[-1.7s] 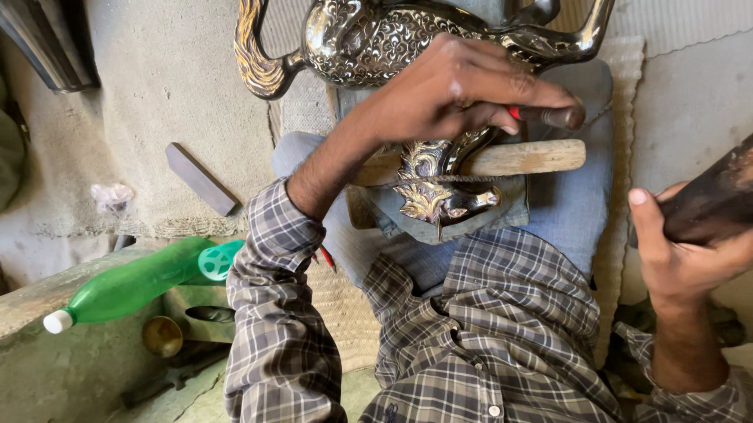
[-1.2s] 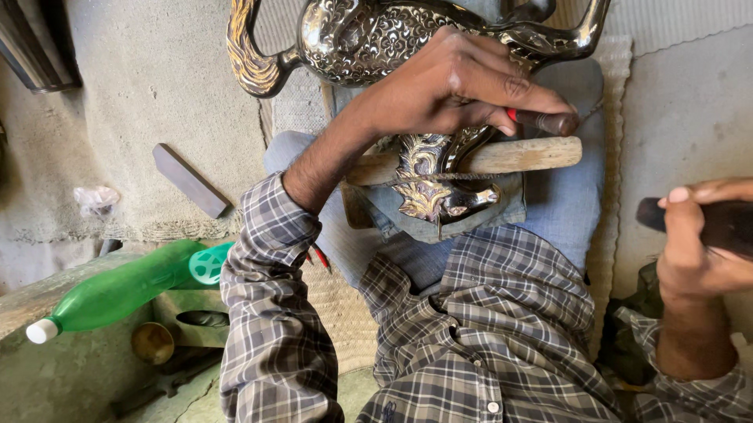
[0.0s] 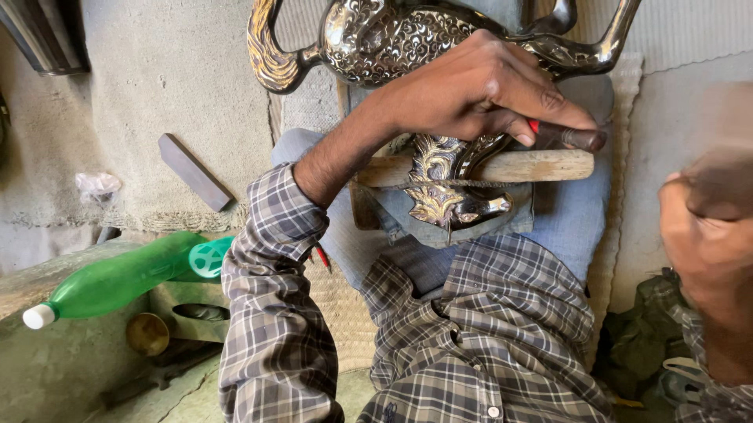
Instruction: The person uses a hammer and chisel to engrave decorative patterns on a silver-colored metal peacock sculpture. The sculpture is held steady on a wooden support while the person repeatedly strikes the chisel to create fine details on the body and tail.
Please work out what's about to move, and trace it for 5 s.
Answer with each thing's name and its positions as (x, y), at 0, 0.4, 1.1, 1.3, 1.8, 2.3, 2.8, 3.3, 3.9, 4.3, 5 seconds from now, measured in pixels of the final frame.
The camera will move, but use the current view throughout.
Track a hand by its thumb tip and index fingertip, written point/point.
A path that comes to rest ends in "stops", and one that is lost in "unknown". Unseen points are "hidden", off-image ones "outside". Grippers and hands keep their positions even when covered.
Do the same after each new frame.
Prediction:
metal chisel with red band: (551, 133) (552, 134) (551, 122) (550, 124) (555, 119) (548, 123) (551, 118) (552, 116) (555, 116) (557, 116) (548, 90)
dark wooden mallet stick: (727, 176) (728, 183) (725, 201) (722, 189) (698, 157) (698, 191) (696, 207) (696, 149) (698, 140) (702, 140) (704, 122)
left hand: (536, 136)/(580, 115) (537, 147)/(587, 117) (541, 130)/(590, 103) (534, 131)/(582, 110) (539, 129)/(599, 100) (534, 134)/(579, 105) (532, 130)/(577, 104) (533, 126)/(573, 100) (537, 127)/(570, 102) (535, 123)/(567, 102) (533, 111)/(573, 73)
right hand: (686, 182)/(720, 153) (688, 188)/(721, 153) (686, 179)/(714, 162) (679, 178)/(712, 158) (662, 191)/(698, 175) (668, 179)/(698, 158) (659, 190)/(683, 177) (659, 174)/(664, 179) (668, 176)/(672, 175) (674, 177)/(678, 171) (646, 195)/(661, 194)

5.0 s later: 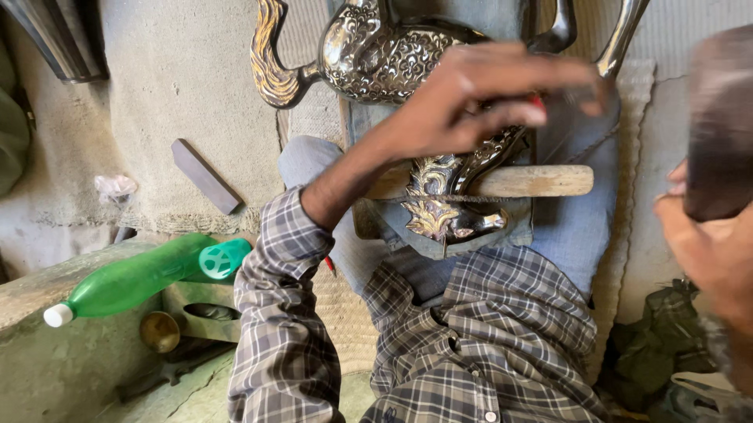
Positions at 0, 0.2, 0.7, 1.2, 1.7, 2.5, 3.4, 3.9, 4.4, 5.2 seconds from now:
metal chisel with red band: (553, 100) (454, 36) (476, 103) (498, 123) hidden hidden (512, 122) (516, 123) (505, 114) (486, 99)
dark wooden mallet stick: (721, 129) (672, 190) (592, 205) (619, 162) (643, 122) (646, 108) (672, 82) (683, 83) (667, 109) (654, 110)
left hand: (538, 120)/(578, 83) (471, 75)/(464, 19) (492, 127)/(479, 83) (506, 135)/(496, 106) (498, 120)/(492, 100) (502, 124)/(497, 97) (510, 130)/(510, 100) (510, 127)/(511, 106) (507, 129)/(507, 101) (507, 131)/(503, 105)
right hand: (659, 204)/(674, 203) (578, 232)/(610, 199) (525, 268)/(548, 205) unknown

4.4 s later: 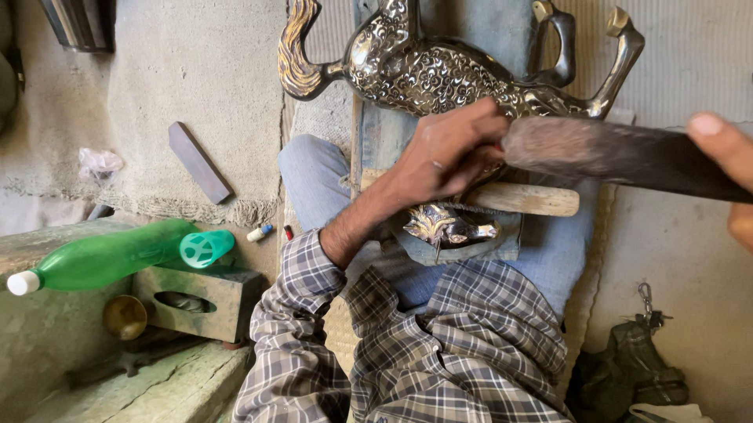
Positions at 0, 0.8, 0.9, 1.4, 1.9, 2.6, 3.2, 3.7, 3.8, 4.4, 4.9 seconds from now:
metal chisel with red band: (501, 140) (486, 123) (484, 121) (488, 133) (491, 140) (490, 140) (489, 141) hidden hidden hidden (492, 151)
dark wooden mallet stick: (641, 156) (630, 156) (643, 145) (646, 134) (676, 121) (639, 132) (633, 124) (632, 129) (614, 144) (613, 152) (626, 131)
left hand: (501, 155)/(504, 128) (501, 156)/(500, 131) (495, 146)/(492, 124) (495, 153)/(486, 126) (497, 157)/(488, 129) (497, 153)/(487, 127) (500, 156)/(491, 125) (495, 157)/(489, 123) (497, 158)/(492, 123) (486, 161)/(490, 126) (490, 164)/(490, 133)
right hand: (679, 188)/(662, 144) (686, 184)/(663, 141) (688, 180)/(664, 137) (697, 164)/(666, 121) (694, 167)/(661, 126) (692, 161)/(654, 121) (698, 166)/(654, 127) (699, 168)/(652, 131) (699, 169)/(652, 131) (710, 173)/(657, 131) (702, 187)/(665, 130)

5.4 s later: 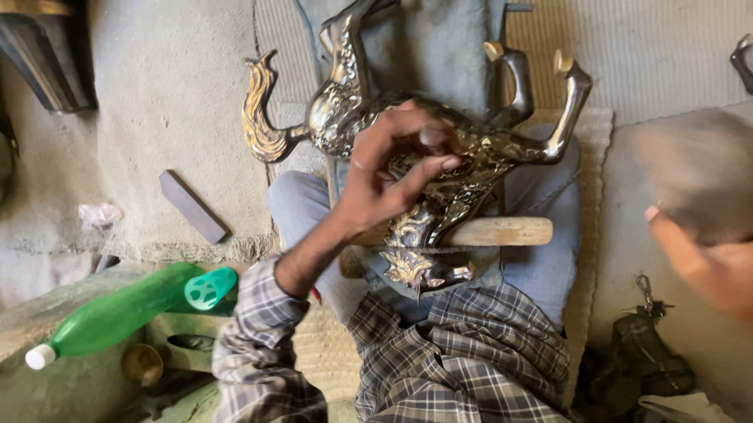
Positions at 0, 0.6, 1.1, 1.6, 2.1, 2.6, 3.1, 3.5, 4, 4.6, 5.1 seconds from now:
metal chisel with red band: (432, 142) (572, 189) (576, 196) (555, 192) (563, 192) (566, 195) (564, 195) (582, 183) (576, 198) (594, 161) (560, 195)
dark wooden mallet stick: (704, 182) (671, 324) (699, 336) (689, 307) (674, 254) (679, 256) (735, 302) (744, 266) (683, 257) (735, 280) (726, 287)
left hand: (453, 161)/(446, 134) (561, 198)/(627, 178) (559, 200)/(622, 191) (539, 192)/(597, 193) (548, 186)/(613, 189) (546, 191)/(616, 189) (532, 167)/(609, 192) (560, 186)/(627, 178) (553, 183)/(626, 198) (571, 166)/(644, 158) (536, 176)/(607, 189)
right hand: (653, 221)/(660, 201) (604, 296)/(676, 290) (651, 308)/(685, 318) (642, 281)/(724, 303) (653, 264)/(703, 262) (666, 268)/(747, 264) (680, 281)/(719, 273) (690, 275)/(722, 275) (691, 268)/(721, 272) (677, 272)/(733, 268) (696, 278)/outside

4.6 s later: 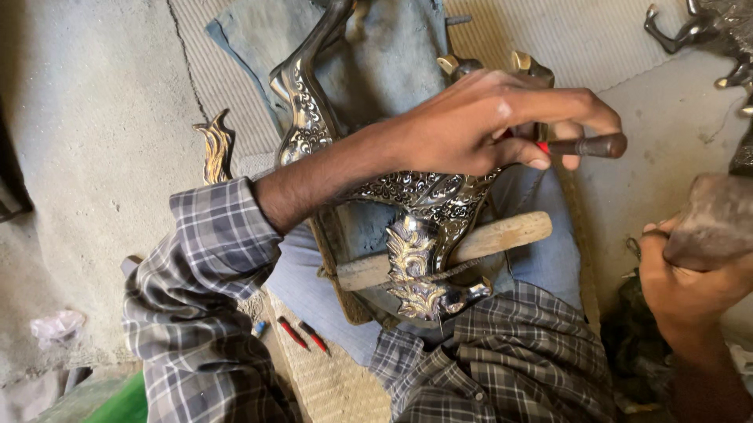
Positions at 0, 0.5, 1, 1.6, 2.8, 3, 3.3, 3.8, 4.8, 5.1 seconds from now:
metal chisel with red band: (565, 147) (542, 185) (545, 180) (544, 180) (553, 174) (551, 180) (544, 151) (540, 178) (549, 179) (551, 179)
dark wooden mallet stick: (712, 223) (707, 232) (721, 242) (729, 236) hidden hidden (713, 209) (718, 209) (727, 210) (752, 210)
left hand: (543, 156)/(612, 134) (513, 173)/(585, 170) (535, 194)/(587, 165) (531, 189)/(584, 163) (540, 187)/(599, 160) (541, 187)/(601, 162) (535, 173)/(582, 133) (529, 187)/(584, 163) (532, 183)/(597, 164) (538, 190)/(602, 163)
right hand: (659, 228)/(707, 213) (677, 230)/(751, 226) (674, 225)/(707, 221) (685, 248)/(695, 233) (691, 244)/(696, 240) (693, 239)/(698, 236) (701, 236)/(707, 236) (710, 251)/(720, 243) (716, 232)/(726, 217) (721, 231)/(731, 215)

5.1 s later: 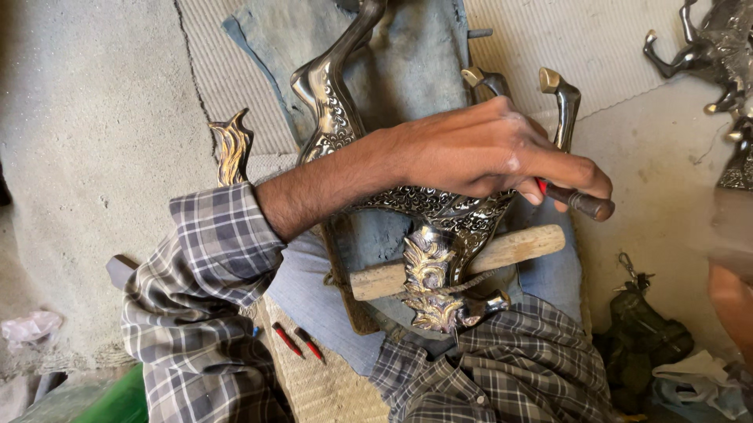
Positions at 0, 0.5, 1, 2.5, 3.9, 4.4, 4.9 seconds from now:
metal chisel with red band: (560, 194) (566, 182) (551, 152) (513, 177) (508, 119) (530, 174) (521, 187)
dark wooden mallet stick: (732, 229) (724, 221) (715, 213) (654, 193) (682, 210) (636, 234) (664, 285)
left hand: (546, 204)/(613, 181) (548, 196)/(600, 166) (537, 175)/(581, 120) (493, 177)/(527, 171) (506, 150)/(533, 116) (517, 196)/(569, 154) (505, 206)/(560, 172)
right hand: (703, 248)/(713, 232) (705, 243)/(715, 224) (713, 234)/(723, 211) (687, 208)/(692, 189) (621, 224)/(635, 221) (566, 261)/(582, 264) (634, 267)/(646, 271)

